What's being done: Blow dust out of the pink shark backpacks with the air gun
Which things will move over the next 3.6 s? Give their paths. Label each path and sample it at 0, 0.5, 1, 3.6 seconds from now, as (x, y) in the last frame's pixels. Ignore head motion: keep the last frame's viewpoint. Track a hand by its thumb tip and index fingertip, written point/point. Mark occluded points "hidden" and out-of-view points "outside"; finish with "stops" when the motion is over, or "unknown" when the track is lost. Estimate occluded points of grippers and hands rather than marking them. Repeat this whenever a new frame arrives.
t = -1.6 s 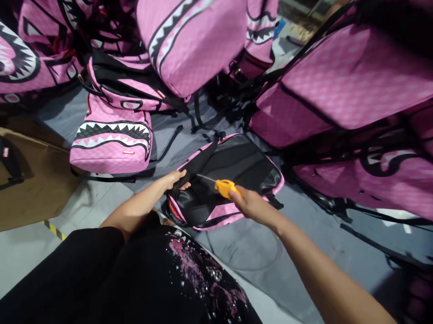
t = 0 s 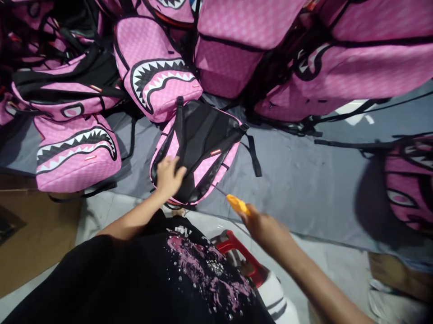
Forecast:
orange air gun: (237, 205) (204, 200) (211, 202) (212, 275)
pink shark backpack: (198, 153) (195, 152) (200, 149) (224, 174)
left hand: (181, 170)/(179, 162) (160, 159)/(164, 161) (162, 152)/(177, 160) (187, 189)/(197, 187)
right hand: (239, 211)/(244, 210) (204, 209)/(213, 201) (207, 208)/(215, 199) (207, 284)/(208, 273)

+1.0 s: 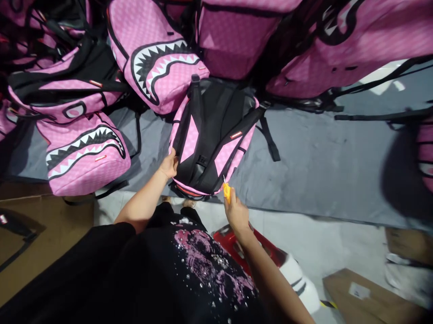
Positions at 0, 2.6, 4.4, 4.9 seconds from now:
orange air gun: (227, 192) (238, 264) hidden (222, 218)
pink shark backpack: (213, 138) (243, 162) (211, 158) (207, 160)
left hand: (173, 145)/(189, 152) (203, 182)/(213, 178) (199, 139)/(187, 151) (216, 142)/(205, 151)
right hand: (225, 198)/(232, 189) (235, 274)/(232, 262) unknown

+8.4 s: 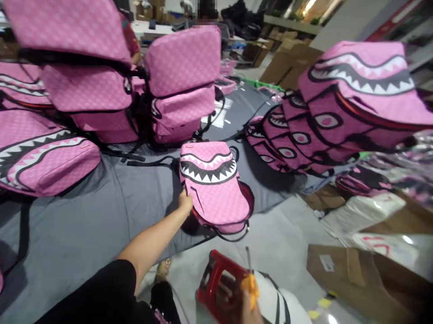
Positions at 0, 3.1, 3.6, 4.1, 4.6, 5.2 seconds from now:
orange air gun: (250, 288) hidden hidden (187, 241) (117, 234) (104, 197)
pink shark backpack: (213, 184) (243, 162) stops
pink shark backpack: (42, 155) (64, 165) (163, 206) (136, 194) (117, 218) (129, 208)
left hand: (190, 194)/(190, 188) (53, 184)/(52, 182) (66, 143)/(73, 152) (94, 238)/(80, 215) (19, 250)/(55, 259) (71, 225)/(87, 228)

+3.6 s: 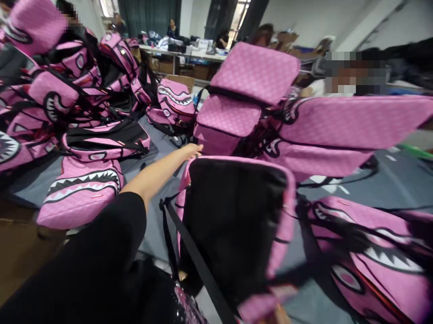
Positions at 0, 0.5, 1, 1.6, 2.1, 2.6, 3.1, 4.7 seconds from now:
orange air gun: hidden (273, 291) (208, 229) (207, 193) (209, 242) (250, 231) (252, 251) (210, 287)
pink shark backpack: (233, 229) (212, 202) (193, 208) (194, 205) (196, 207) (194, 209) (200, 214) (195, 211)
left hand: (207, 143)/(203, 150) (180, 215)/(179, 193) (158, 196)/(170, 215) (165, 193)/(173, 204) (177, 199)/(174, 184) (205, 250)/(205, 227) (201, 233)/(200, 224) (160, 207)/(175, 216)

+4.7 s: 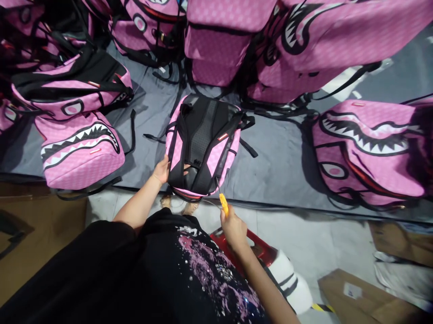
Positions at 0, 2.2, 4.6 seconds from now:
orange air gun: (224, 203) (212, 215) (227, 190)
pink shark backpack: (203, 147) (190, 140) (193, 146)
left hand: (166, 152)/(183, 158) (199, 200)/(200, 190) (206, 126)/(195, 137)
right hand: (222, 211)/(227, 209) (211, 221)/(209, 220) (221, 182)/(215, 193)

